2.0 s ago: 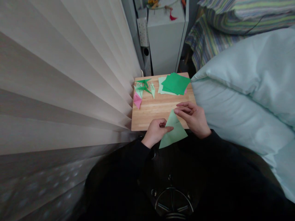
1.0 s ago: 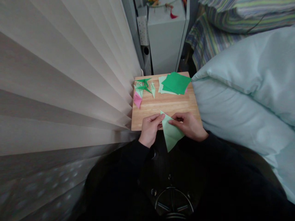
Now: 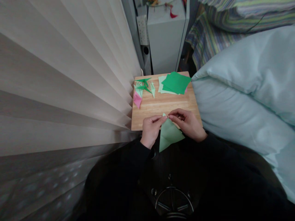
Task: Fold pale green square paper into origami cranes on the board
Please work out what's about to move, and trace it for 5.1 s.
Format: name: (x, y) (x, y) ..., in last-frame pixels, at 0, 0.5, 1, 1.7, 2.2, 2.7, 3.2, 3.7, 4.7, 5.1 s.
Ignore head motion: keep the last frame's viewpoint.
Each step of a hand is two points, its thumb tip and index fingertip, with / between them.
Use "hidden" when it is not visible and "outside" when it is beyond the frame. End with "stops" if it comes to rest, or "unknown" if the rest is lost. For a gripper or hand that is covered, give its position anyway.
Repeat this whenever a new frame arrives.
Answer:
pale green paper folded into a triangle: (169, 133) (170, 137) (170, 135) (171, 139) (170, 138) (170, 137) (178, 128) (175, 127) (164, 121) (164, 121)
left hand: (169, 117)/(168, 118) (174, 120)/(173, 124) (172, 120)/(173, 123) (174, 123)/(174, 125) (172, 121)/(172, 122) (171, 120)/(171, 122) (174, 124)/(174, 126) (172, 122)/(171, 126) (163, 115)/(160, 111) (164, 114)/(159, 110)
right hand: (168, 117)/(168, 118) (167, 119)/(170, 120) (167, 118)/(171, 118) (177, 108)/(177, 110) (169, 116)/(172, 119) (167, 118)/(171, 120) (180, 105)/(182, 108) (169, 119)/(172, 120) (169, 116)/(174, 110) (169, 116)/(174, 111)

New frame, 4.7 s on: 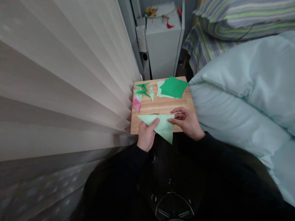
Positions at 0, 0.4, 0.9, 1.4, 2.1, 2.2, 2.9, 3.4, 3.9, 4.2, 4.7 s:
left hand: (161, 119)/(158, 115) (162, 118)/(157, 114) (161, 118)/(157, 115) (161, 118)/(156, 114) (163, 120)/(160, 118) (163, 120)/(160, 118) (154, 116)/(151, 115) (137, 106)/(139, 110) (148, 111)/(144, 116) (142, 109)/(139, 114) (162, 129)/(160, 130)
right hand: (167, 120)/(172, 113) (167, 120)/(172, 114) (166, 120)/(171, 116) (166, 121)/(172, 117) (169, 116)/(175, 113) (164, 122)/(166, 116) (158, 129)/(159, 122) (160, 126)/(162, 120) (159, 129)/(160, 121) (157, 131)/(159, 123) (166, 129)/(165, 125)

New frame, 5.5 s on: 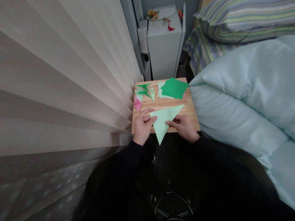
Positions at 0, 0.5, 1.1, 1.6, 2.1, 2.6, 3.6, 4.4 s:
pale green paper folded into a triangle: (164, 120) (164, 121) (165, 121) (165, 121) (165, 121) (163, 121) (161, 122) (165, 111)
left hand: (158, 117)/(154, 110) (159, 117)/(156, 110) (160, 117)/(156, 111) (159, 117)/(153, 111) (171, 128)/(168, 124) (168, 129)/(166, 125) (167, 126)/(163, 122) (168, 120)/(165, 120)
right hand: (165, 122)/(169, 125) (165, 122)/(170, 125) (166, 122)/(170, 125) (166, 123)/(172, 125) (170, 117)/(176, 121) (182, 104)/(181, 107) (183, 106)/(185, 111) (172, 113)/(175, 119)

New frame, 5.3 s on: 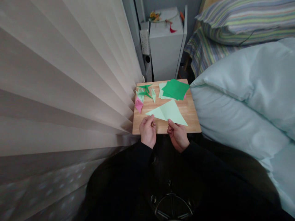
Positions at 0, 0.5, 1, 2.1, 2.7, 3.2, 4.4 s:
pale green paper folded into a triangle: (169, 114) (169, 113) (171, 112) (182, 116) (180, 116) (183, 115) (188, 112)
left hand: (155, 115)/(152, 119) (150, 112)/(146, 116) (157, 113)/(155, 116) (164, 117)/(162, 120) (161, 117)/(158, 125) (163, 118)/(161, 122) (154, 111)/(154, 115)
right hand: (168, 119)/(171, 124) (168, 119)/(171, 124) (171, 117)/(173, 121) (165, 119)/(168, 120) (163, 120)/(165, 122) (164, 119)/(165, 119) (168, 114)/(171, 117)

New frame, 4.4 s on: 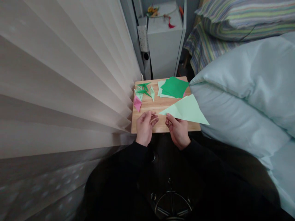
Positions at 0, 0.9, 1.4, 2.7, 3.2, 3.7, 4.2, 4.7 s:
pale green paper folded into a triangle: (187, 110) (164, 109) (173, 101) (163, 115) (163, 115) (165, 114) (166, 118) (164, 117)
left hand: (152, 110)/(152, 114) (168, 120)/(165, 123) (174, 128)/(169, 130) (158, 114)/(154, 108) (158, 114)/(154, 109) (172, 125)/(168, 123) (172, 131)/(168, 129) (169, 128)/(165, 126)
right hand: (166, 113)/(170, 116) (163, 116)/(165, 119) (177, 106)/(180, 111) (164, 117)/(170, 124) (165, 116)/(170, 122) (166, 115)/(170, 122) (185, 101)/(188, 106) (174, 107)/(174, 111)

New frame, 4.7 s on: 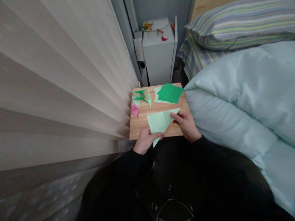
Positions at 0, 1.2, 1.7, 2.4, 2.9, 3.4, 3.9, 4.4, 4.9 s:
pale green paper folded into a triangle: (160, 123) (161, 123) (160, 127) (159, 126) (157, 128) (155, 129) (156, 129) (161, 123) (162, 124)
left hand: (166, 133)/(162, 131) (145, 119)/(144, 123) (140, 118)/(138, 122) (157, 124)/(155, 125) (157, 125)/(155, 123) (157, 125)/(153, 122) (157, 125)/(154, 124) (160, 129)/(159, 121) (160, 131)/(163, 121)
right hand: (170, 113)/(170, 116) (158, 132)/(158, 129) (157, 136)/(157, 134) (161, 123)/(162, 126) (164, 120)/(166, 125) (164, 121)/(165, 126) (161, 124)/(168, 130) (165, 120)/(168, 125) (171, 120)/(174, 122)

